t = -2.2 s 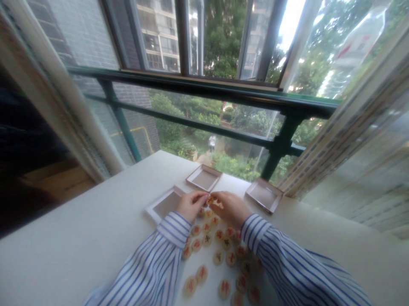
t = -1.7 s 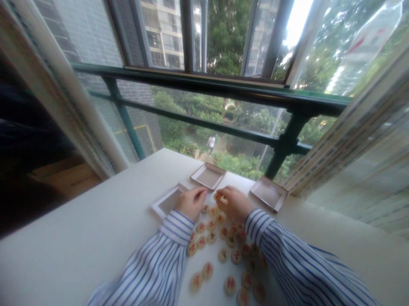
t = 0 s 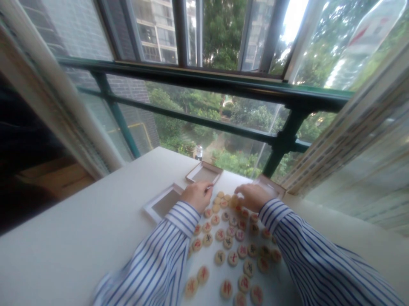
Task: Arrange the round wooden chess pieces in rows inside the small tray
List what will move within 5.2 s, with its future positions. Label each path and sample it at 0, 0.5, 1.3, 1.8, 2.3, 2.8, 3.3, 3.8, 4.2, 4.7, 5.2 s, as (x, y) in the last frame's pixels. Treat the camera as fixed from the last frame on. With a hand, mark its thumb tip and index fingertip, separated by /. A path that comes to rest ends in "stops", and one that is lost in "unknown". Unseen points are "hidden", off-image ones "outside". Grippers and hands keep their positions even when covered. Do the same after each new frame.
round wooden chess piece with black character: hidden hidden (243, 194) (239, 198) (237, 200) (237, 204) (252, 219) (287, 250) (330, 280) (345, 294) outside
left hand: (212, 189)/(215, 186) (217, 192)/(219, 189) (229, 200)/(230, 193) (235, 205)/(235, 195) (239, 206)/(238, 197) (244, 210)/(240, 201) (257, 226)/(254, 216) (295, 263)/(287, 248) (344, 295)/(331, 279) (353, 305)/(348, 296) outside/(363, 305)
right hand: (240, 199)/(236, 194) (245, 204)/(241, 202) (243, 194)/(242, 198) (240, 197)/(237, 200) (239, 200)/(240, 201) unknown

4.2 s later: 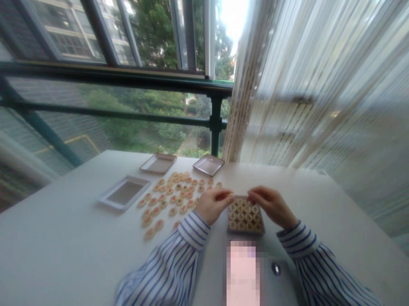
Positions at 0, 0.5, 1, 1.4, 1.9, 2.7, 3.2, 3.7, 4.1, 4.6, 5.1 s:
round wooden chess piece with black character: (231, 196) (242, 202) (249, 204) (252, 204) (258, 201) stops
left hand: (234, 198)/(234, 196) (243, 204)/(245, 203) (247, 206)/(251, 204) (249, 203)/(250, 203) (234, 202)/(236, 197) (231, 204)/(233, 198) stops
right hand: (251, 195)/(249, 198) (258, 208)/(254, 207) (252, 216)/(246, 205) (252, 213)/(248, 203) (259, 206)/(257, 197) (256, 202)/(255, 201) (256, 203)/(255, 203) (257, 206)/(257, 207) stops

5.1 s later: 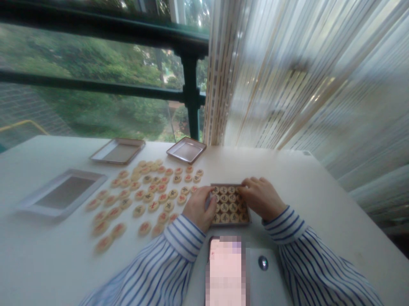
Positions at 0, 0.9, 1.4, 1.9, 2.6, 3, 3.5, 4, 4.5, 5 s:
right hand: (243, 194)/(242, 195) (243, 191)/(242, 190) (241, 191)/(241, 191) (242, 192)/(242, 191) (243, 191)/(243, 191) (245, 192)/(244, 193) (241, 199)/(241, 199) (246, 203)/(247, 203) (246, 208)/(245, 207) (245, 208)/(246, 207)

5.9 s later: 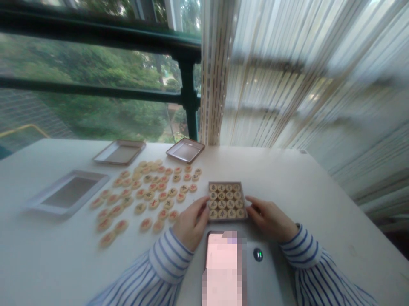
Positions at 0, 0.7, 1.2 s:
left hand: (209, 211)/(212, 199) (210, 210)/(214, 198) (195, 201)/(195, 189)
right hand: (248, 208)/(242, 200) (248, 209)/(240, 201) (253, 198)/(250, 200)

